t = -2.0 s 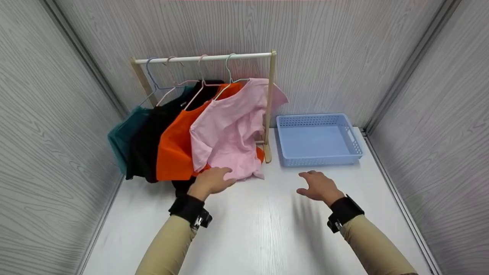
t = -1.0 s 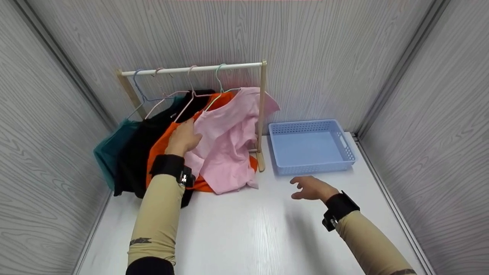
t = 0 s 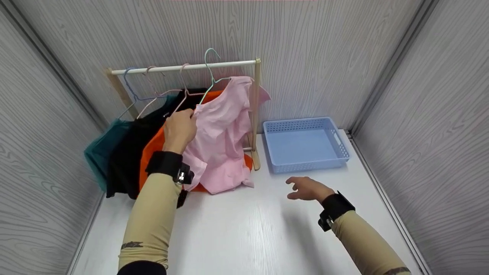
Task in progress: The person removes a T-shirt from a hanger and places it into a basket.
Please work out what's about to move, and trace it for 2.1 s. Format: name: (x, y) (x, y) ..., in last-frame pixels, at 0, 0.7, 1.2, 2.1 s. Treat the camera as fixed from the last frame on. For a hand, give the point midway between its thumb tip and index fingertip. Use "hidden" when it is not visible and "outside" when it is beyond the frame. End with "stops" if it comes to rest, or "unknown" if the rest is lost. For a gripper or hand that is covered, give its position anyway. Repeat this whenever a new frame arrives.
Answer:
pink T-shirt: (220, 136) (202, 167) (224, 169) (260, 176)
mint green hanger: (213, 82) (208, 131) (246, 137) (264, 145)
left hand: (192, 113) (163, 141) (198, 142) (254, 145)
right hand: (284, 186) (277, 170) (275, 148) (296, 150)

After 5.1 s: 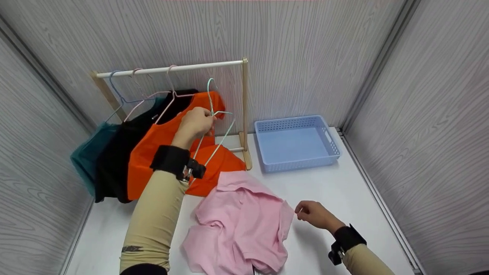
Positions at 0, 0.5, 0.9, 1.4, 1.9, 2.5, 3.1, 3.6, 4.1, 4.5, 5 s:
pink T-shirt: (239, 224) (239, 224) (239, 224) (239, 224) (239, 224) (235, 223) (251, 216) (254, 214) (272, 206) (289, 173) (287, 137)
mint green hanger: (215, 126) (223, 102) (235, 105) (232, 103) stops
left hand: (212, 116) (217, 88) (232, 89) (226, 103) (196, 142) (204, 184) (208, 190) (213, 192) stops
right hand: (293, 210) (296, 209) (295, 210) (283, 211) (255, 209) (244, 231) (261, 204) (261, 216) (276, 185) (293, 149) (296, 115)

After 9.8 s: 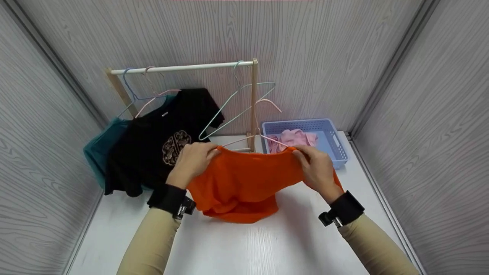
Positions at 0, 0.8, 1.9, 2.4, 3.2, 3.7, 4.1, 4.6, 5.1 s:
orange T-shirt: (244, 180) (250, 193) (249, 190) (245, 197) (241, 203) (238, 203) (242, 201) stops
pink hanger: (257, 136) (253, 150) (236, 149) (246, 147) (250, 142) (229, 132) (216, 121) (228, 105) (236, 98)
left hand: (215, 149) (247, 151) (224, 150) (236, 147) (244, 138) (222, 127) (206, 120) (219, 102) (226, 92)
right hand: (288, 146) (283, 155) (301, 161) (272, 177) (253, 191) (258, 195) (285, 198) (304, 203) (304, 203)

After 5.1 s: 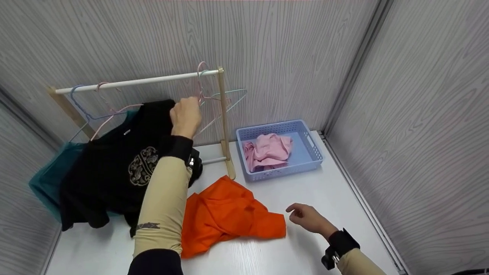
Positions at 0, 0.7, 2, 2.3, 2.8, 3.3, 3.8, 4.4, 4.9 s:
orange T-shirt: (224, 215) (224, 215) (236, 229) (235, 232) (246, 232) (272, 186) (275, 137) (263, 150) (264, 161)
blue plastic basket: (278, 150) (278, 150) (278, 150) (278, 150) (278, 150) (278, 150) (278, 150) (278, 150) (282, 164)
left hand: (193, 104) (187, 121) (178, 202) (182, 203) (186, 205) (185, 208) (182, 211) (183, 215) (186, 214)
right hand: (285, 211) (272, 212) (237, 209) (234, 224) (252, 211) (274, 164) (275, 128) (263, 161) (270, 167)

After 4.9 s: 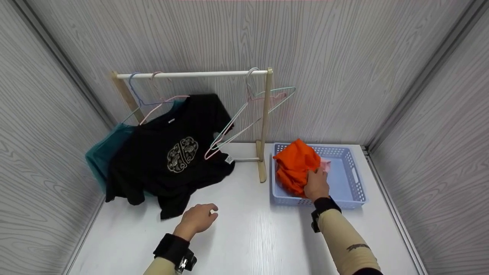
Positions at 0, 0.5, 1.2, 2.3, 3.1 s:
black printed T-shirt: (171, 152) (171, 152) (171, 152) (182, 153) (176, 171)
pink hanger: (163, 103) (163, 103) (163, 103) (173, 101) (176, 126)
left hand: (215, 208) (207, 191) (150, 136) (150, 126) (142, 146)
right hand: (304, 177) (302, 182) (301, 194) (300, 210) (298, 215)

